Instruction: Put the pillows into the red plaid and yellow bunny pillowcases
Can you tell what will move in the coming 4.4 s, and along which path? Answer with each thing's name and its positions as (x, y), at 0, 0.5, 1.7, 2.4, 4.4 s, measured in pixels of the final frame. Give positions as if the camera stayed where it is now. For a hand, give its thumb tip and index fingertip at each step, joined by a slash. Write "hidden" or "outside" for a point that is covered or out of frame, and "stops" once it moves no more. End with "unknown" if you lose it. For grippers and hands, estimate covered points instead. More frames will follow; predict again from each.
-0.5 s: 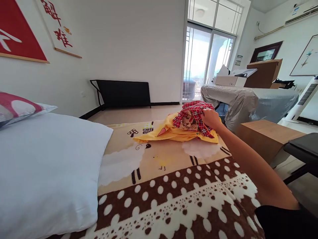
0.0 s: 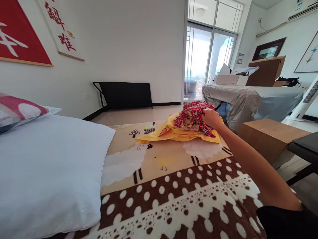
red plaid pillowcase: (195, 119) (191, 118) (190, 115) (182, 150) (184, 156)
right hand: (204, 114)/(203, 115) (203, 76)/(197, 78) (255, 14)/(267, 2) (212, 86)/(217, 89) (255, 68)/(258, 81)

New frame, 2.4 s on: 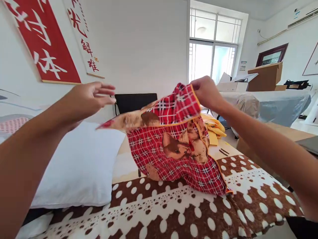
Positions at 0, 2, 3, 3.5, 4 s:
red plaid pillowcase: (171, 141) (175, 148) (180, 182) (184, 184) (181, 172)
right hand: (186, 94)/(188, 96) (233, 78)/(236, 88) (266, 197)/(250, 186) (232, 162)/(228, 160) (210, 144)/(213, 142)

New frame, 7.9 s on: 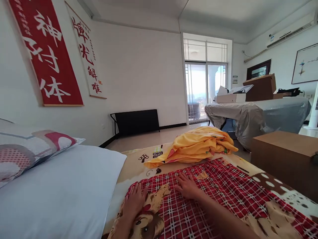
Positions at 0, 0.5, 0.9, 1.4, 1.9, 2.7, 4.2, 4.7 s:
right hand: (176, 185)/(177, 176) (179, 180)/(176, 175) (156, 188)/(157, 181) (190, 173)/(191, 170) (145, 190)/(144, 183) (189, 173)/(191, 168) (187, 181)/(185, 173) (155, 218)/(154, 203)

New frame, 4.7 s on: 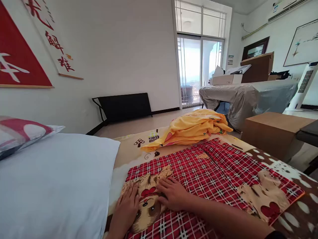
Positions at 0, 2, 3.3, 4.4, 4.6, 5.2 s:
red plaid pillowcase: (199, 183) (199, 183) (199, 183) (190, 176) (190, 177) (190, 179)
left hand: (136, 197)/(138, 184) (257, 230)/(260, 218) unknown
right hand: (158, 197)/(155, 184) (275, 185)/(266, 174) (213, 144)/(213, 140) (208, 152)/(208, 152) (208, 151)/(208, 152) (207, 152)/(202, 148)

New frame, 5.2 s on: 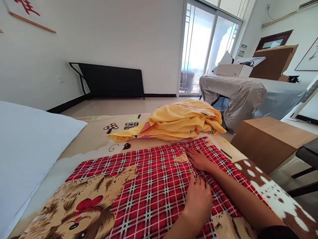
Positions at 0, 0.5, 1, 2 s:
left hand: (214, 199)/(207, 186) (195, 175)/(191, 172) (190, 172)/(190, 175) (191, 171)/(190, 171)
right hand: (188, 157)/(184, 151) (190, 159)/(189, 160) (189, 158)/(188, 160) (190, 161)/(186, 160)

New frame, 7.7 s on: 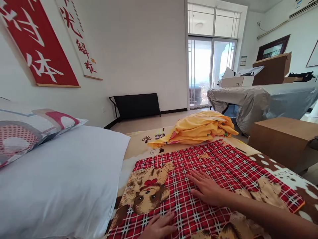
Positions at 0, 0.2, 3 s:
left hand: (169, 237)/(178, 220) (154, 178)/(155, 170) unknown
right hand: (191, 190)/(186, 174) (166, 175)/(165, 166) (229, 208)/(213, 201)

